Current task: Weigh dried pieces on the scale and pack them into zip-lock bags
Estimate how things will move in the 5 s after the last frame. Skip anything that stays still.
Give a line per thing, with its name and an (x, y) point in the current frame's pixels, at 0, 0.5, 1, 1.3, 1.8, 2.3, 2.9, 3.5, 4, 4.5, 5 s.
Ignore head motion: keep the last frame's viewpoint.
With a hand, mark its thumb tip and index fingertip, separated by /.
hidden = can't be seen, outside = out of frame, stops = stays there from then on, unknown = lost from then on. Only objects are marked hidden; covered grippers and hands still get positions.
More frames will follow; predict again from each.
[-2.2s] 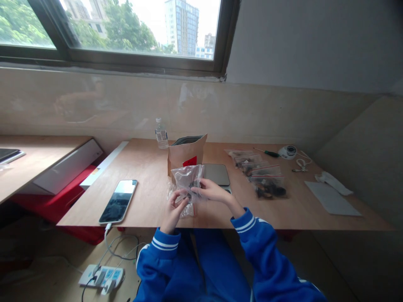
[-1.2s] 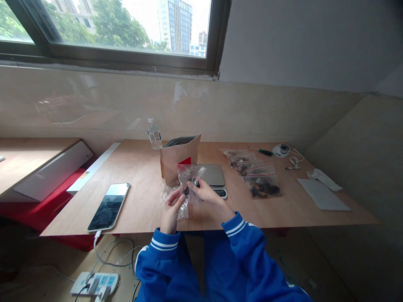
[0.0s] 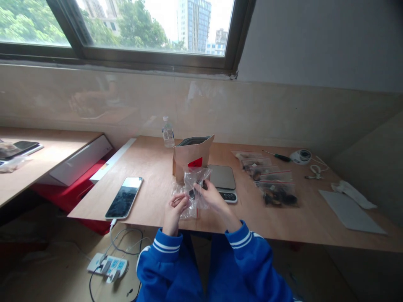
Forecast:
clear zip-lock bag with red seal: (194, 185) (194, 185) (185, 197) (184, 199) (185, 199) (186, 201) (186, 199) (190, 192) (199, 199) (194, 200) (184, 201)
dark dried pieces: (203, 185) (206, 184) (216, 140) (196, 136) (191, 140) (191, 138) (195, 137) hidden hidden hidden hidden
left hand: (189, 197)/(186, 195) (186, 195)/(182, 192) (173, 203)/(170, 200) (170, 205)/(168, 202) (173, 206)/(172, 202) (174, 208)/(173, 203) (174, 206)/(173, 202) (176, 201)/(172, 197) (185, 203)/(182, 194) (184, 197)/(181, 195) (180, 200)/(170, 187)
right hand: (193, 183)/(193, 180) (198, 181)/(198, 180) (210, 137)/(214, 138) (190, 134)/(193, 135) (187, 140)/(184, 142) (182, 139)/(183, 142) (183, 136)/(186, 140) (211, 149)/(207, 147) (206, 174)/(204, 176) (203, 203)/(204, 194) (280, 185)/(272, 180)

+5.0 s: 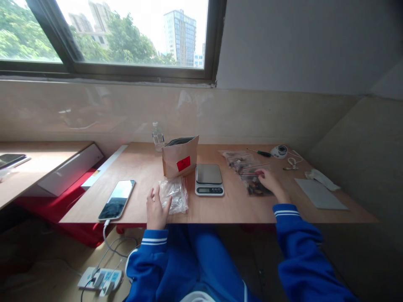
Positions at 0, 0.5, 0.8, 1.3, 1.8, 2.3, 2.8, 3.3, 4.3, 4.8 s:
clear zip-lock bag with red seal: (258, 185) (258, 187) (257, 187) (230, 190) (199, 190) (192, 190) (192, 189) (191, 192) (180, 177) (175, 183)
left hand: (171, 197)/(161, 186) (170, 206)/(178, 194) (182, 208)/(191, 204) (225, 203)/(230, 205) (207, 192)/(204, 199) (198, 192)/(201, 197) (195, 185)/(193, 195) (196, 190)/(197, 197) (185, 185)/(175, 175) (181, 188)/(172, 180)
right hand: (261, 176)/(254, 173) (265, 186)/(258, 179) (261, 182)/(257, 179) (231, 183)/(235, 186) (206, 191)/(202, 197) (201, 193)/(195, 192) (196, 193)/(194, 192) (199, 189)/(201, 195) (194, 165)/(190, 164) (177, 185)/(170, 184)

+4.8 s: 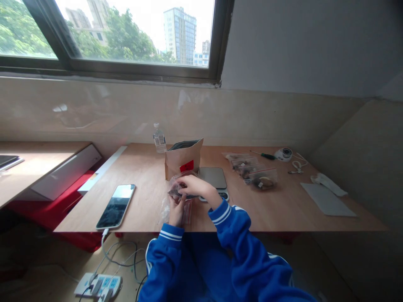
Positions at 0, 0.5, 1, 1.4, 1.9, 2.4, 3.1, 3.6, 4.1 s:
dark dried slices: hidden hidden (183, 180) (188, 181) (189, 138) (188, 143) hidden hidden hidden
left hand: (184, 193)/(174, 185) (183, 194)/(176, 187) (183, 193)/(181, 187) (180, 192)/(179, 189) (180, 192)/(179, 189) stops
right hand: (180, 191)/(173, 190) (177, 194)/(173, 192) (183, 185)/(178, 187) (189, 183)/(183, 184) (190, 142)/(184, 137) (188, 145)/(180, 142) (183, 188)/(176, 186) (177, 190)/(174, 190) (180, 186)/(174, 186)

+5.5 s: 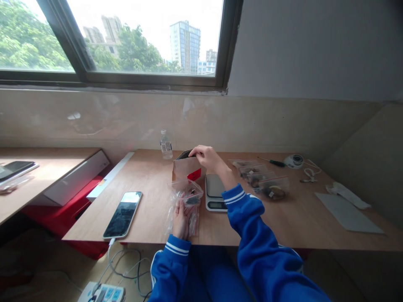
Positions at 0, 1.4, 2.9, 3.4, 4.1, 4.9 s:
clear zip-lock bag with red seal: (187, 195) (189, 187) (181, 194) (183, 194) (192, 200) (194, 201)
flat dark dried slice: (193, 201) (194, 197) (188, 152) hidden hidden hidden
left hand: (182, 199)/(184, 193) (192, 200)/(190, 195) (182, 210)/(180, 203) (182, 211)/(181, 203) (190, 211)/(188, 209) (190, 213)/(188, 212)
right hand: (198, 153)/(190, 158) (194, 191)/(191, 189) (190, 147)/(184, 148) (189, 159)/(184, 158) (197, 207)/(194, 213) (196, 215)/(194, 213)

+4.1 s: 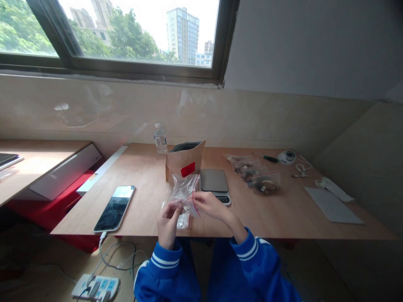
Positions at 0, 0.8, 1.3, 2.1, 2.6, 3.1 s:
clear zip-lock bag with red seal: (184, 194) (186, 195) (179, 197) (184, 201) (193, 205) (185, 210)
small tan dried piece: hidden (192, 204) (194, 191) (201, 193) hidden hidden
left hand: (182, 205)/(181, 203) (182, 207)/(180, 206) (174, 206)/(172, 206) (181, 210)/(180, 208) (182, 213)/(182, 206) (176, 184)/(176, 189)
right hand: (190, 201)/(187, 207) (189, 209)/(187, 207) (197, 192)/(197, 192) (193, 192)/(197, 187) (205, 193)/(207, 194) (196, 195)/(197, 197)

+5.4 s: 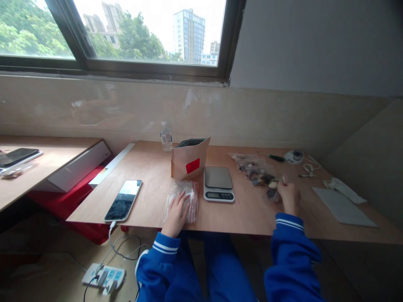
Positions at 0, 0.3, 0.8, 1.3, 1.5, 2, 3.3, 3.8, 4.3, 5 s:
clear zip-lock bag with red seal: (183, 200) (185, 208) stops
zip-lock bag of pale and brown slices: hidden (244, 187) (194, 191) (201, 195) (207, 188) (185, 185) (182, 189) stops
brown and black dried slices: hidden hidden hidden hidden hidden hidden (184, 180) (188, 183) (189, 189) (193, 186)
left hand: (188, 205)/(192, 197) (213, 203)/(217, 199) (199, 200)/(204, 203) (194, 204)/(194, 216) (190, 201)/(194, 205) (190, 193)/(187, 181) (185, 193)/(181, 186) (185, 194)/(182, 186) (186, 197)/(182, 188) (184, 198)/(182, 189)

